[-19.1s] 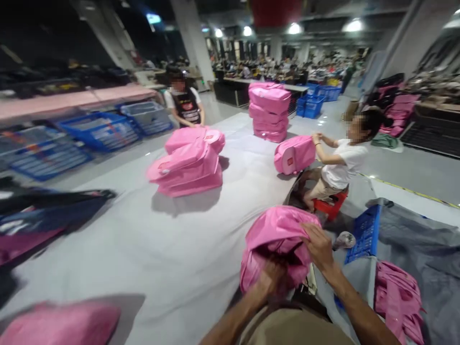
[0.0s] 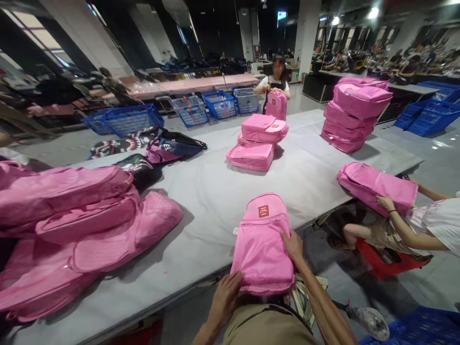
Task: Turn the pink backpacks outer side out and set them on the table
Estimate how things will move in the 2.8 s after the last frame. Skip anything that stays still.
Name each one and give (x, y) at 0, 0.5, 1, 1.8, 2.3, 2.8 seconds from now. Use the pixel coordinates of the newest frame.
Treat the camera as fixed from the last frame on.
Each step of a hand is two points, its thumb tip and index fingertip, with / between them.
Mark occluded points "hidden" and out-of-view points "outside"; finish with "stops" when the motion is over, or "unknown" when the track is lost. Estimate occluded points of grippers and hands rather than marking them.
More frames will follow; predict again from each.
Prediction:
pink backpack with red logo patch: (263, 245) (260, 204) (246, 205) (264, 211) (276, 219) (266, 225)
left hand: (230, 291)/(246, 275) (226, 199)/(237, 193) (239, 196)/(235, 193) (242, 201)/(243, 191) (256, 205)/(255, 208) (253, 204)/(252, 205)
right hand: (282, 231)/(285, 237) (262, 248)/(262, 245) (267, 210)/(268, 204) (298, 229)/(300, 241) (309, 221)/(314, 225) unknown

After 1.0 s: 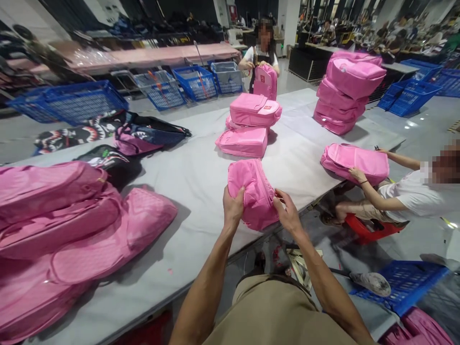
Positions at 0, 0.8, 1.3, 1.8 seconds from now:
pink backpack with red logo patch: (252, 194) (269, 199) (283, 205) (275, 212)
left hand: (244, 185)/(238, 183) (247, 190)/(246, 180) (264, 194)/(262, 196) (260, 193)/(257, 194)
right hand: (276, 198)/(274, 191) (302, 212)/(304, 223) (313, 204)/(317, 207) unknown

